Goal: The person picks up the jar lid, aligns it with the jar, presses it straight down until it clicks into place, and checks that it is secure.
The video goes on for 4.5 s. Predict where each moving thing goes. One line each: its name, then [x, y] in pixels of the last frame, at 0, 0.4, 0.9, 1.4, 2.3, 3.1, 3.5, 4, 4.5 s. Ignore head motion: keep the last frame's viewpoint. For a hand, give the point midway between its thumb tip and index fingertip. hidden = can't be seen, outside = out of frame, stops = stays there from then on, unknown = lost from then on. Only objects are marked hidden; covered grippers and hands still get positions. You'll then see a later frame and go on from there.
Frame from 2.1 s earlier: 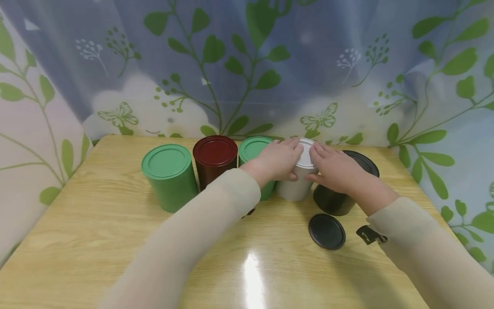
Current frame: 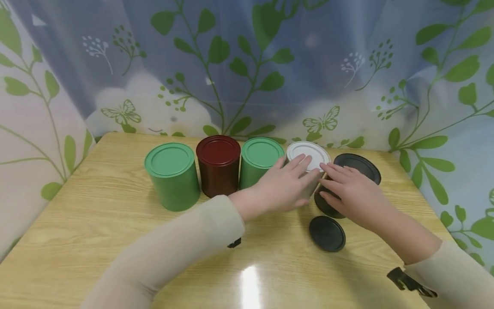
black jar lid: [327, 233] [327, 233] [328, 234] [328, 234] [335, 225] [356, 190] [357, 183] [357, 176] [357, 171]
left hand: [310, 185] [318, 214] [319, 229] [319, 233] [326, 227] [347, 197] [348, 189] [350, 182] [353, 182]
right hand: [316, 188] [327, 212] [327, 234] [324, 235] [331, 227] [353, 198] [352, 189] [353, 182] [354, 177]

